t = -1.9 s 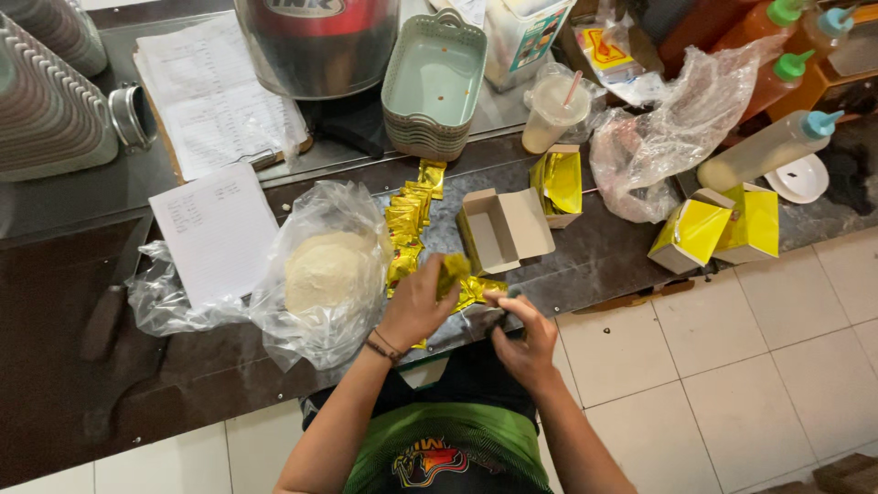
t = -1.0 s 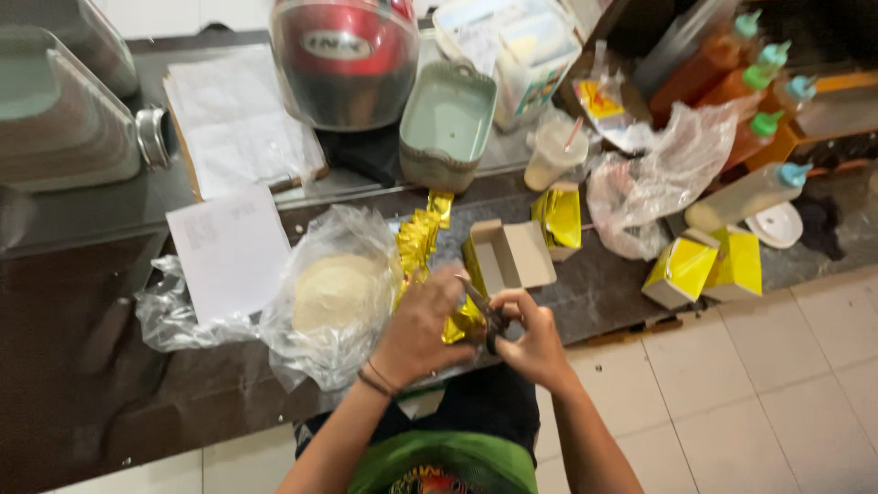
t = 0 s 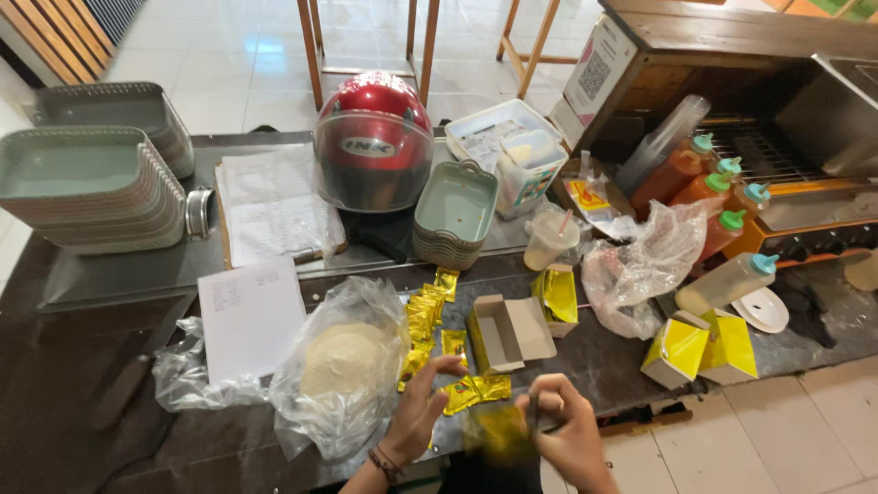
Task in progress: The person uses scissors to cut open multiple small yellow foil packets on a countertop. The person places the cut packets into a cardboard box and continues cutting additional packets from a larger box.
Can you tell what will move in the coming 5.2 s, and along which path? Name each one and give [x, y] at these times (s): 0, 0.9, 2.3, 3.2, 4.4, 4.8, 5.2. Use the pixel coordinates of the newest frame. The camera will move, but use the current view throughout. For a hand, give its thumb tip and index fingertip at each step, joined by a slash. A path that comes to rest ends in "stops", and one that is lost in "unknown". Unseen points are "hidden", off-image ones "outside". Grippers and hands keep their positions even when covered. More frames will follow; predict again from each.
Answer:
black-handled scissors: [532, 412] [510, 363] [506, 364] [516, 353] [437, 376] [445, 376] [445, 376]
bunch of yellow foil packets: [499, 431] [472, 390] [477, 323] [484, 325] [323, 331] [332, 350] [332, 348]
left hand: [447, 392]/[458, 360] [481, 401]/[478, 383] [485, 329]/[482, 327] [490, 328]/[489, 326] [342, 331]/[334, 328] [338, 357]/[328, 327] [334, 362]/[323, 317]
right hand: [519, 419]/[534, 393] [495, 396]/[514, 369] [486, 395]/[497, 378] [502, 365]/[505, 366] [465, 414]/[471, 388] [363, 365]/[358, 335] [335, 360]/[339, 344]

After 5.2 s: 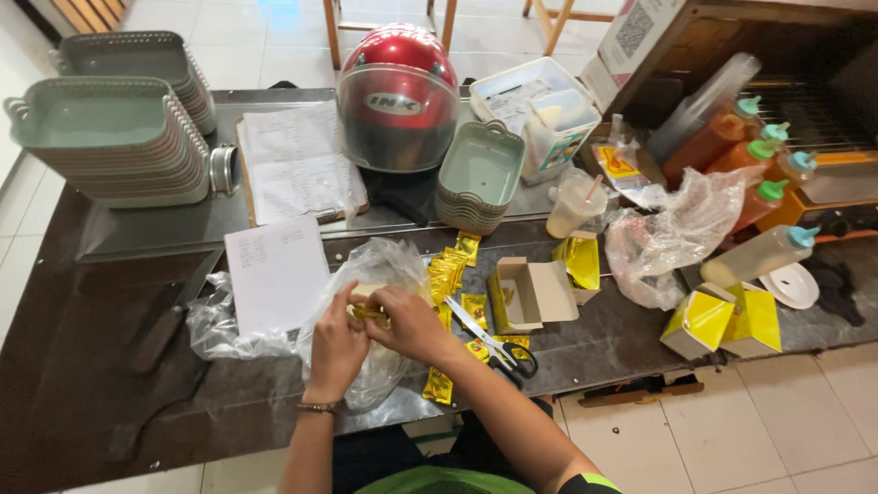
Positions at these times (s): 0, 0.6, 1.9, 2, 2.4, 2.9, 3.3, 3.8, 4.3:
bunch of yellow foil packets: [366, 312] [366, 302] [364, 303] [363, 304] [432, 285] [506, 305] stops
bunch of yellow foil packets: hidden hidden hidden hidden [436, 327] [436, 327] [445, 320] [449, 338] [462, 352]
left hand: [366, 325]/[356, 281] [376, 314]/[357, 274] [375, 314]/[360, 277] [376, 313]/[359, 274] [412, 346]/[392, 313] [446, 349]/[422, 321] [447, 338]/[432, 312] [446, 353]/[437, 340] [455, 372]/[444, 354]
right hand: [368, 323]/[372, 308] [363, 310]/[377, 303] [372, 309]/[377, 300] [371, 313]/[377, 301] [445, 282]/[455, 279] [516, 296]/[535, 289] [462, 330]/[467, 316] [461, 345]/[461, 319] [472, 370]/[473, 349]

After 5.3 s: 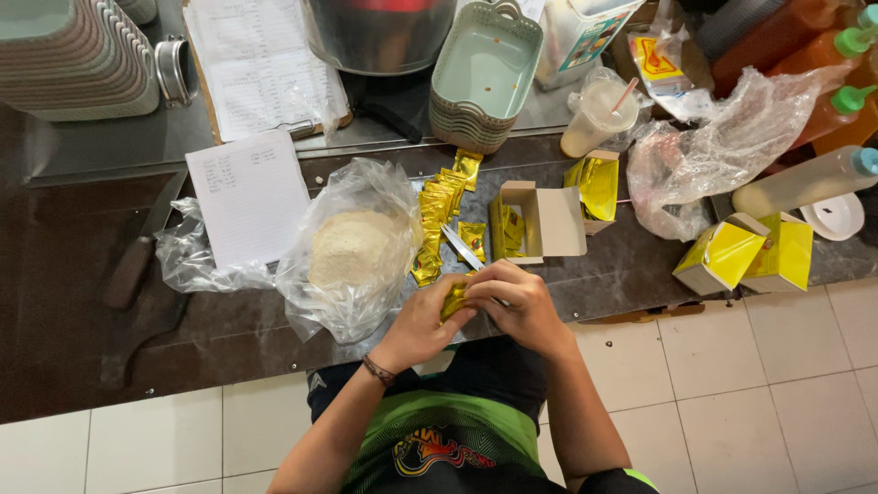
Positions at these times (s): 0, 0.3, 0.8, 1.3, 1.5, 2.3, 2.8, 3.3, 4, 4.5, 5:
black-handled scissors: [466, 252] [466, 252] [466, 252] [466, 252] [466, 252] [495, 260] [544, 285] [543, 277] [544, 249] [567, 290] [621, 275]
bunch of yellow foil packets: [456, 298] [468, 295] [508, 351] [506, 373] [479, 338] [435, 281] [461, 231] [512, 225] [517, 219] [497, 215] [327, 231]
left hand: [473, 312]/[469, 284] [479, 322]/[470, 296] [392, 296]/[428, 269] [420, 295]/[444, 275] [447, 326]/[466, 290] [442, 292]/[438, 280] [467, 242]/[465, 230] [518, 233]/[514, 224] [524, 221]/[526, 217] [502, 213]/[502, 214] [339, 236]/[317, 219]
right hand: [474, 304]/[470, 295] [472, 311]/[474, 302] [520, 318]/[523, 317] [503, 349]/[504, 343] [502, 335]/[500, 324] [505, 305]/[509, 282] [517, 320]/[509, 294] [513, 303]/[520, 276] [525, 264]/[523, 264] [551, 274]/[553, 259] [615, 287]/[629, 278]

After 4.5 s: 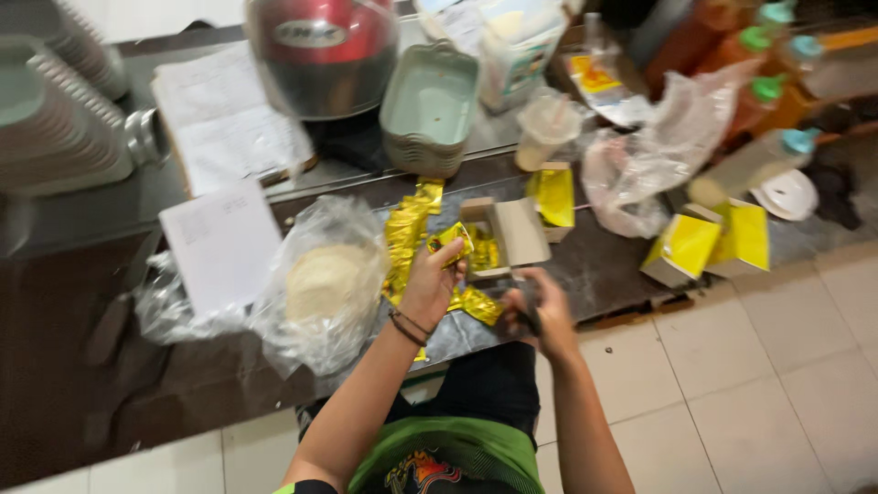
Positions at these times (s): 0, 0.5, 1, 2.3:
black-handled scissors: [527, 305] [584, 284] [575, 293] [575, 293]
bunch of yellow foil packets: [451, 244] [297, 279] [307, 280] [320, 260]
left hand: [459, 242]/[459, 242] [306, 283]/[283, 270] [311, 290]/[293, 260] [323, 269]/[304, 233]
right hand: [513, 292]/[514, 277] [579, 296]/[591, 286] [312, 295]/[301, 271] [309, 271]/[324, 261]

